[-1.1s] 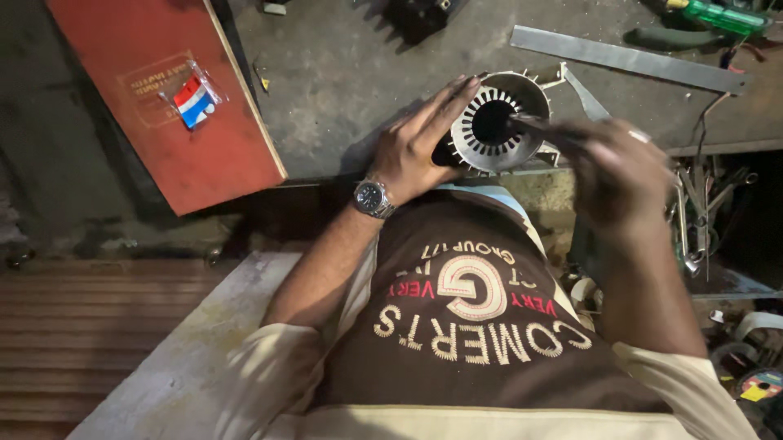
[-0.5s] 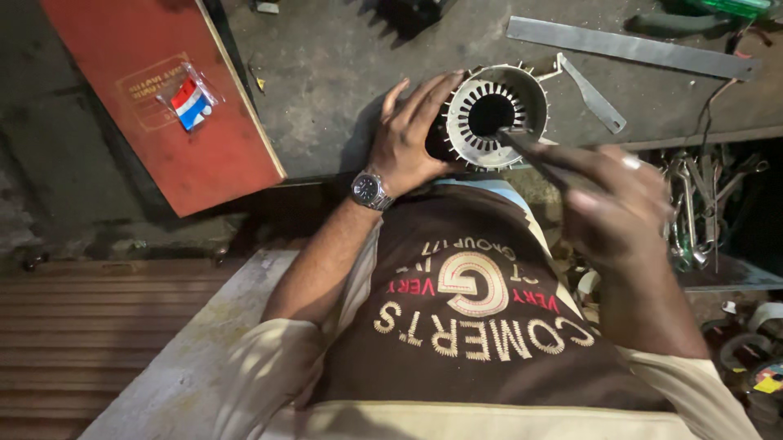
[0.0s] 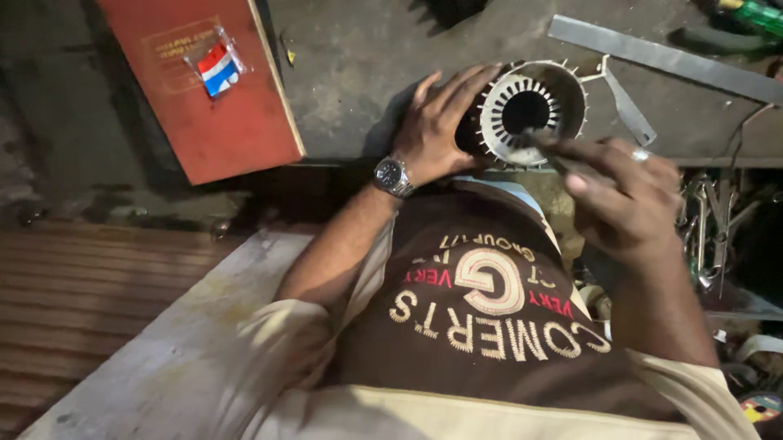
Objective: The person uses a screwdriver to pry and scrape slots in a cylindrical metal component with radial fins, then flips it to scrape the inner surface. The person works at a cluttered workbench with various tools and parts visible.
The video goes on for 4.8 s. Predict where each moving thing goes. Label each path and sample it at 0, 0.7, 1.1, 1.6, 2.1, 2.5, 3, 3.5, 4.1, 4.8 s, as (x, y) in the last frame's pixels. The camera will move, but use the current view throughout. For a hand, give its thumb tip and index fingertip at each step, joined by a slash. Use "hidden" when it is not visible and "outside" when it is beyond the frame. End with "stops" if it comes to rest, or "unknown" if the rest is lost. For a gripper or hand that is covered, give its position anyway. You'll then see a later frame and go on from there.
finned cylindrical motor stator housing: (527, 115) (522, 113) (523, 114) (522, 111) (520, 113) (520, 113) (518, 115) (517, 111) (515, 108) (529, 91)
dark metal scraping tool: (569, 165) (559, 164) (557, 160) (521, 132) (547, 118) (557, 116) (524, 104) (530, 100) (531, 93) (557, 65)
left hand: (494, 161)/(491, 67) (491, 156)/(488, 66) (497, 166)/(482, 63) (506, 156)/(481, 63) (493, 152)/(478, 64) (500, 154)/(479, 64) (495, 153)/(478, 64) (491, 143)/(477, 61) (477, 133)/(479, 61) (508, 130)/(492, 36)
right hand: (564, 182)/(570, 181) (559, 172)/(570, 181) (541, 162)/(568, 175) (528, 141)/(539, 131) (552, 133)/(579, 126) (562, 127)/(581, 119) (543, 116)/(557, 94) (549, 101)/(561, 71) (533, 108)/(548, 74) (551, 75)/(584, 37)

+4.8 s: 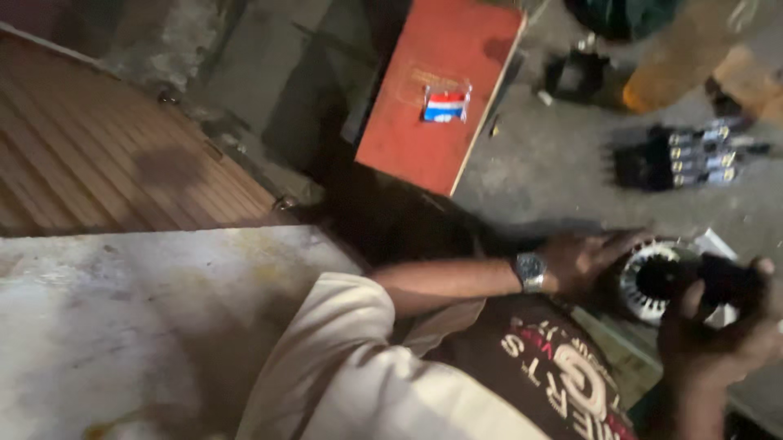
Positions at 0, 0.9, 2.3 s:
finned cylindrical motor stator housing: (661, 281) (658, 279) (642, 289)
dark metal scraping tool: (716, 276) (720, 289) (727, 296)
left hand: (618, 299)/(657, 223) (623, 293)/(654, 226) (604, 303)/(645, 236)
right hand: (703, 280)/(757, 271) (697, 281)/outside (719, 286)/outside

